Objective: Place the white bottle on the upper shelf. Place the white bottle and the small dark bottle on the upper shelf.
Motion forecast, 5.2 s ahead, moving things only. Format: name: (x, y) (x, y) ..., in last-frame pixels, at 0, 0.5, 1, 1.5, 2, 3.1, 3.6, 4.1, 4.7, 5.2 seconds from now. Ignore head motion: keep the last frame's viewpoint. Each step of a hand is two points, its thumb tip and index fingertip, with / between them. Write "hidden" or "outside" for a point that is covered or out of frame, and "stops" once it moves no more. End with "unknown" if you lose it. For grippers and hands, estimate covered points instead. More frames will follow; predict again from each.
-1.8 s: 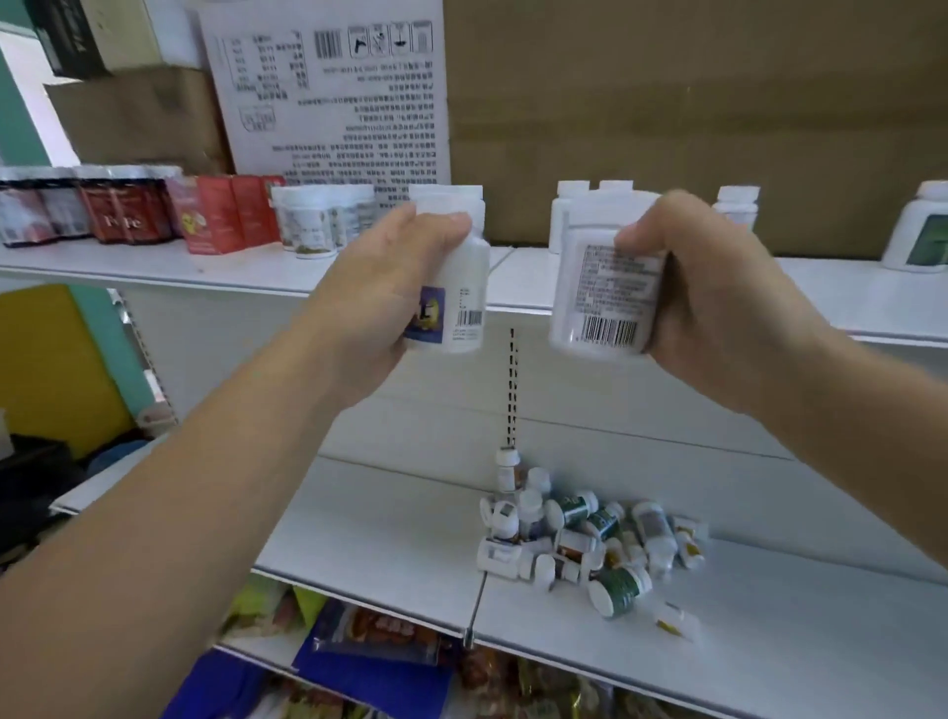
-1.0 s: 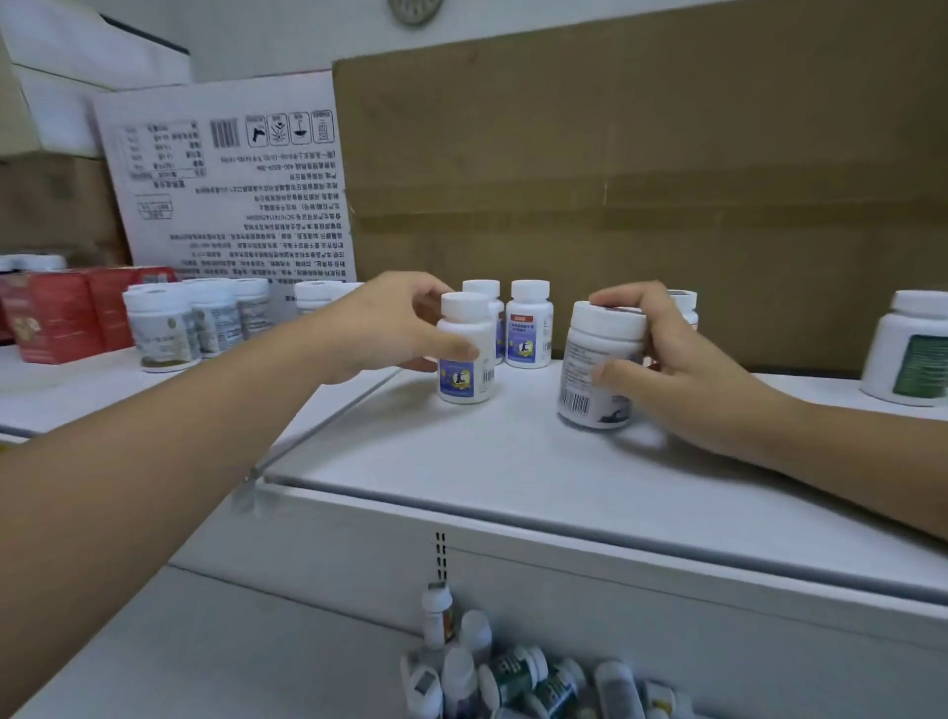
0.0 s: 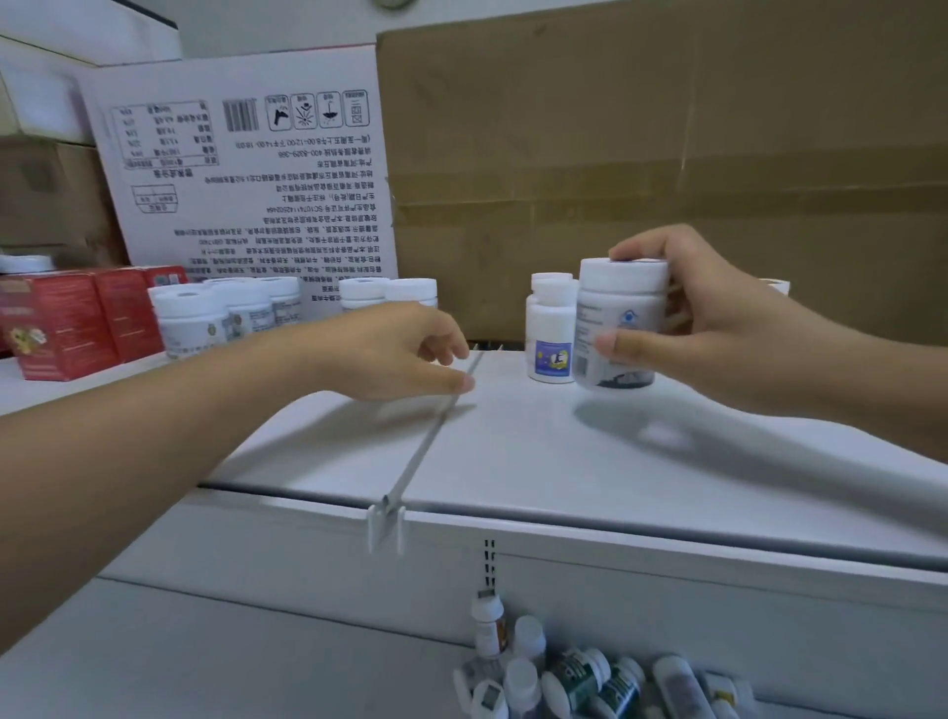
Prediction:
wide white bottle with grey label: (619, 323) (408, 328) stops
white bottle with orange vegetable label: (489, 701) (489, 701) (489, 701) (489, 701) (489, 701) (488, 706) (457, 684) outside (546, 375) (862, 354)
small bottle with dark red label: hidden hidden hidden hidden hidden hidden outside outside (738, 392) outside
left hand: (474, 379)/(465, 362) (336, 397)/(350, 377) (339, 396)/(353, 379) (309, 401)/(319, 383) (286, 582)/(302, 497) outside/(487, 697) (457, 662)/(465, 657) outside (615, 333)/(582, 330) outside/(901, 322)
right hand: (599, 337)/(609, 264) (364, 340)/(394, 277) (373, 358)/(398, 283) (431, 400)/(454, 363) (823, 608)/(788, 548) outside (571, 716)/(550, 696) outside (713, 354)/(695, 355) outside

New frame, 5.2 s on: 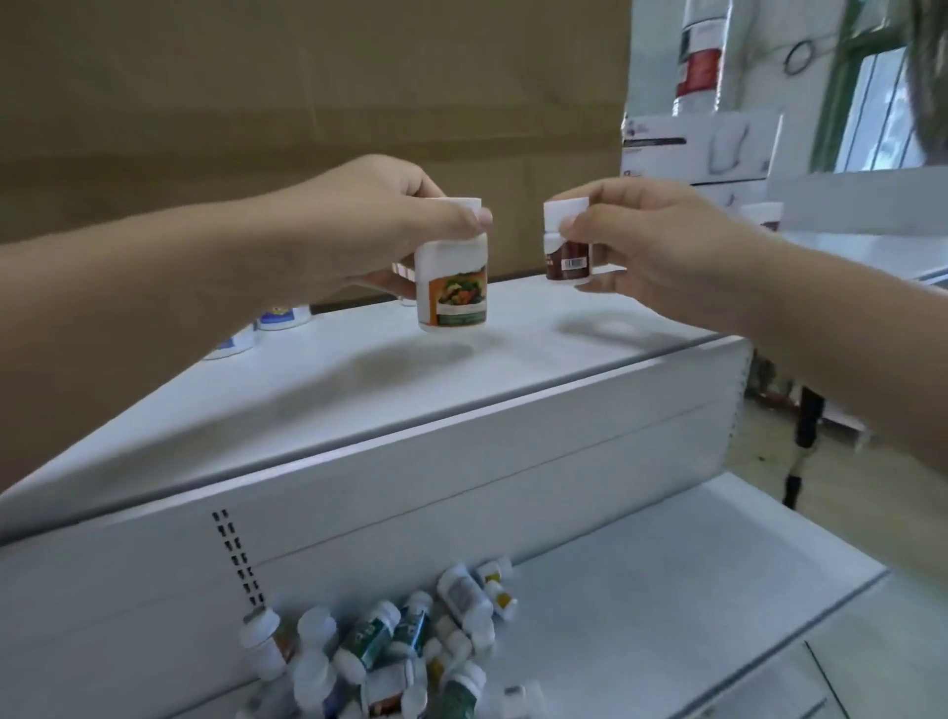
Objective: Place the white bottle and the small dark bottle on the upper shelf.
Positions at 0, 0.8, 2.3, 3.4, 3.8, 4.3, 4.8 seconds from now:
white bottle with orange vegetable label: (452, 264) (746, 223) (527, 232) outside outside outside (430, 270)
small bottle with dark red label: (566, 240) (805, 181) hidden hidden hidden hidden hidden
left hand: (494, 214)/(465, 233) (777, 188)/(739, 196) (547, 190)/(505, 191) outside outside outside (452, 242)/(432, 230)
right hand: (556, 224)/(542, 219) (797, 170)/(787, 170) (608, 304)/(558, 280) outside outside (138, 398)/(174, 362) (494, 317)/(482, 296)

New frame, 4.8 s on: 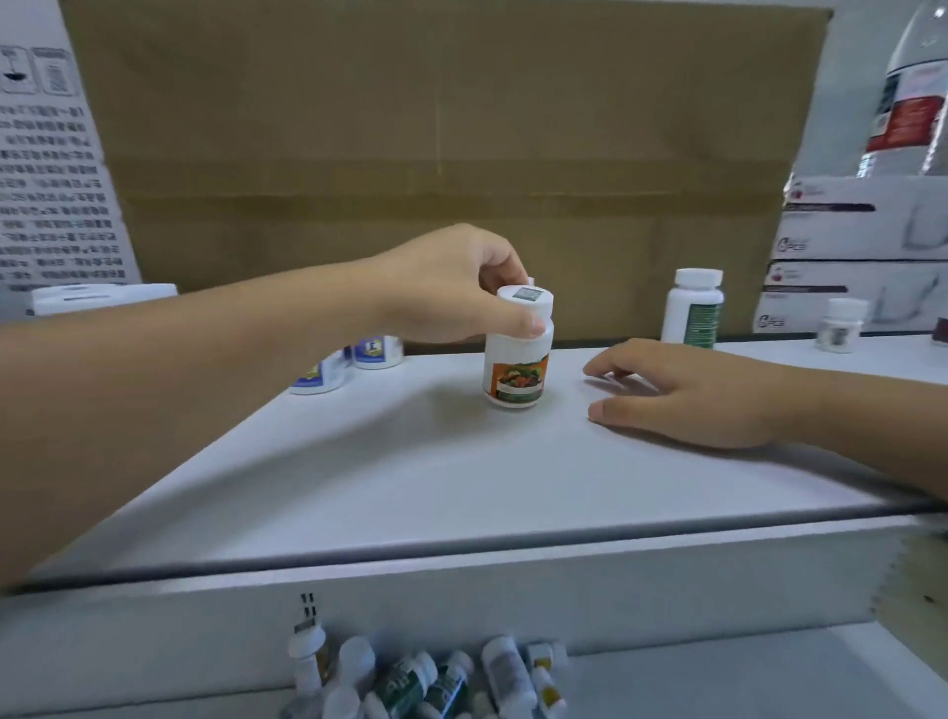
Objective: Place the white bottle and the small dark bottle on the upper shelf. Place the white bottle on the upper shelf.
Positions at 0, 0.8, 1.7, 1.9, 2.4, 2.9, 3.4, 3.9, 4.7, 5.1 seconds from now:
white bottle with orange vegetable label: (518, 347) (557, 318) stops
white bottle with blue label: outside outside outside outside outside outside outside outside (69, 500) (346, 389)
white bottle with blue label: outside outside outside outside outside outside (336, 696) outside (404, 541) (510, 372)
left hand: (548, 320)/(530, 300) (580, 291)/(558, 287) (320, 477)/(333, 434) (78, 677)/(134, 544) outside outside outside outside (0, 404)/(130, 390) (364, 320)/(386, 333)
right hand: (583, 406)/(576, 372) (651, 389)/(627, 371) (719, 450)/(686, 401) (749, 696)/(711, 557) outside outside (316, 697)/(350, 664) outside (344, 383)/(277, 430) (473, 291)/(456, 297)

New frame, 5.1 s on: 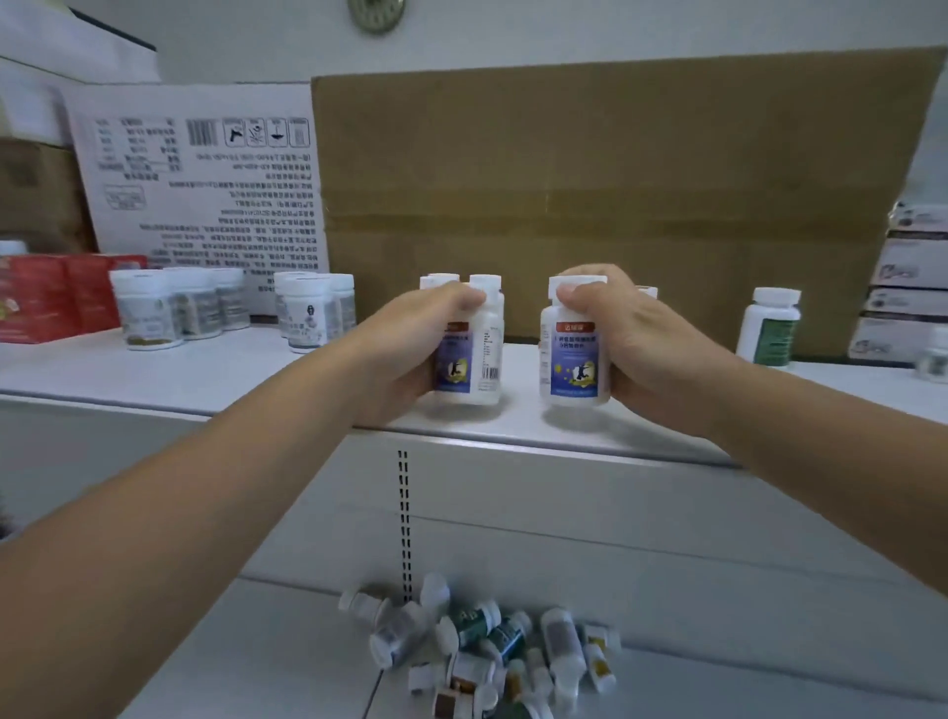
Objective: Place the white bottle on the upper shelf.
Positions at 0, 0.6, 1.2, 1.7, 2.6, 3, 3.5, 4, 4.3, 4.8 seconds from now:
white bottle with blue label: (465, 344) (441, 331) (425, 327) stops
white bottle with blue label: (575, 341) (530, 333) (476, 319) stops
white bottle with orange vegetable label: (364, 606) (364, 606) (364, 606) (364, 606) (364, 606) (364, 606) (350, 610) (344, 620) (302, 628) (248, 581)
wide white bottle with grey label: (398, 635) (398, 635) (398, 635) (398, 635) (398, 635) (398, 635) (394, 638) (408, 598) (405, 599) (455, 619)
left hand: (482, 300)/(495, 311) (466, 311)/(448, 299) (425, 342)/(420, 304) (423, 338)/(409, 326) (241, 503)/(249, 473) (200, 686)/(208, 661) (328, 622)/(339, 599) (353, 623)/(339, 631) (310, 604)/(314, 615) (266, 549)/(293, 525)
right hand: (554, 284)/(544, 288) (520, 343)/(504, 287) (469, 342)/(476, 276) (480, 352)/(511, 306) (581, 530)/(585, 488) outside/(506, 700) (400, 651)/(390, 614) (392, 584)/(393, 584) (390, 587)/(377, 597) (419, 641)/(438, 574)

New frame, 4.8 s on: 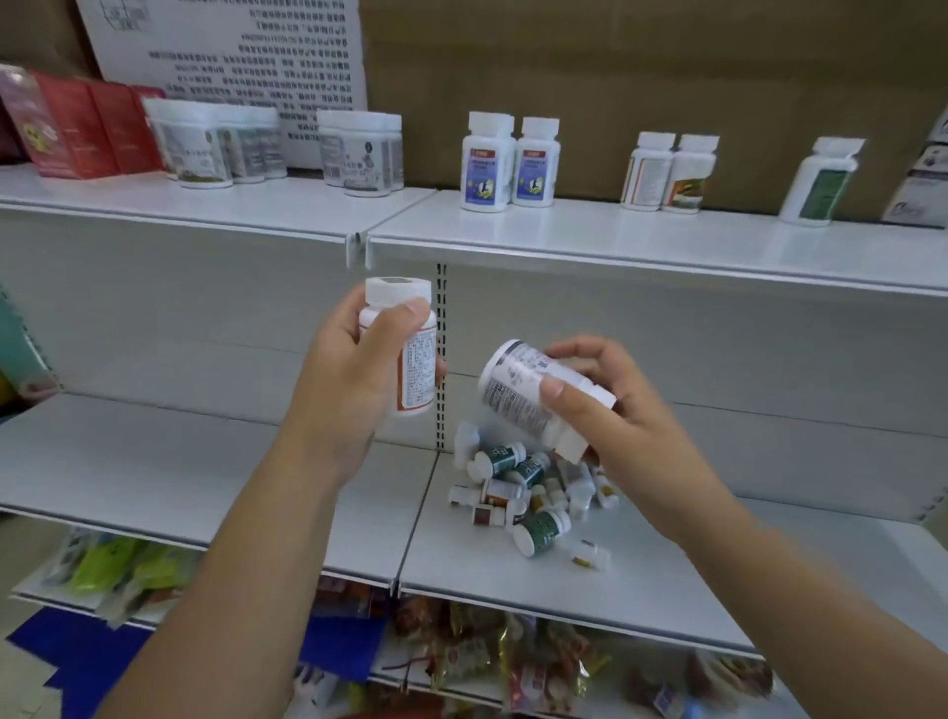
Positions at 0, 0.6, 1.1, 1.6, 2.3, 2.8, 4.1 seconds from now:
white bottle with orange vegetable label: (400, 345) (311, 124) (222, 141) (227, 160) (221, 155) (285, 153) (666, 178)
wide white bottle with grey label: (545, 399) (413, 137) (297, 157) (319, 155) (325, 154) hidden (325, 151)
left hand: (426, 310)/(432, 303) (316, 71)/(330, 73) (235, 103)/(236, 98) (236, 133)/(232, 110) (220, 130)/(227, 105) (289, 133)/(298, 109) (673, 190)/(662, 169)
right hand: (544, 387)/(544, 354) (367, 112)/(421, 73) (267, 151)/(272, 112) (278, 153)/(257, 112) (315, 157)/(290, 101) (351, 205)/(377, 185) (735, 226)/(710, 220)

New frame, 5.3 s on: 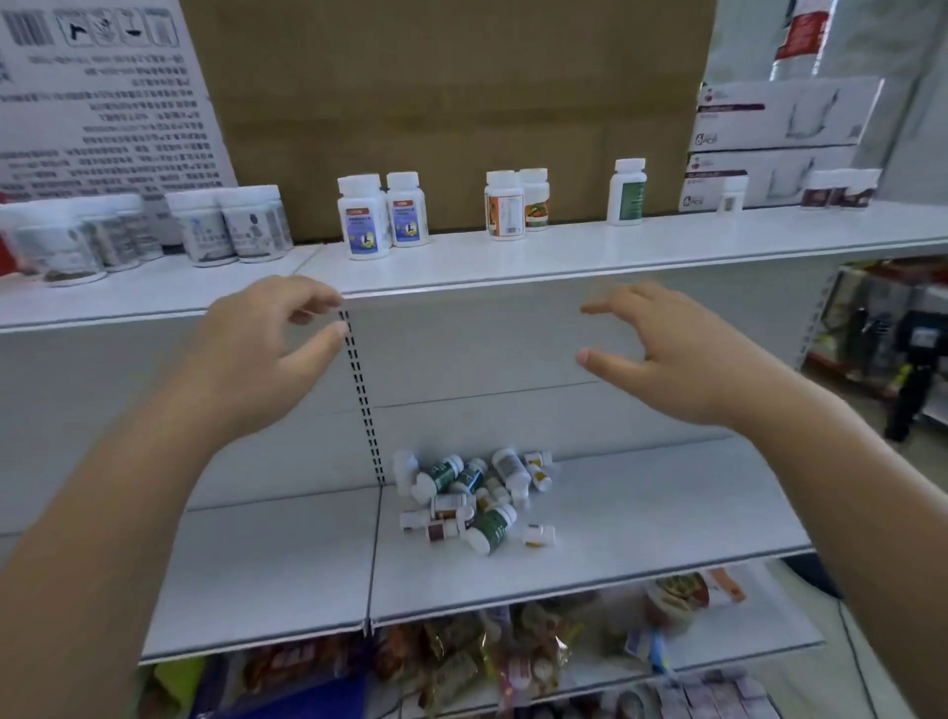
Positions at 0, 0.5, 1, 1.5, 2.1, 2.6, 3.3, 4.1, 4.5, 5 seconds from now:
white bottle with blue label: (404, 471) (404, 471) (404, 471) (385, 463) (361, 462) (378, 401) (435, 220) (414, 212) (428, 203) (428, 203)
white bottle with green label: (437, 477) (437, 477) (437, 477) (436, 461) (466, 452) (515, 382) (544, 218) (544, 220) (643, 202) (674, 186)
left hand: (343, 322)/(343, 304) (318, 529)/(316, 506) (395, 478)/(381, 462) (398, 455)/(384, 457) (366, 423)/(377, 436) (374, 352)/(384, 350) (457, 192)/(439, 172) (426, 196)/(410, 166) (607, 239)/(589, 230) (642, 236)/(619, 232)
right hand: (578, 351)/(577, 303) (514, 544)/(519, 504) (451, 472)/(460, 464) (426, 453)/(440, 463) (456, 434)/(440, 441) (512, 360)/(482, 359) (524, 209)/(533, 183) (531, 214)/(536, 189) (628, 200)/(631, 175) (664, 188)/(670, 164)

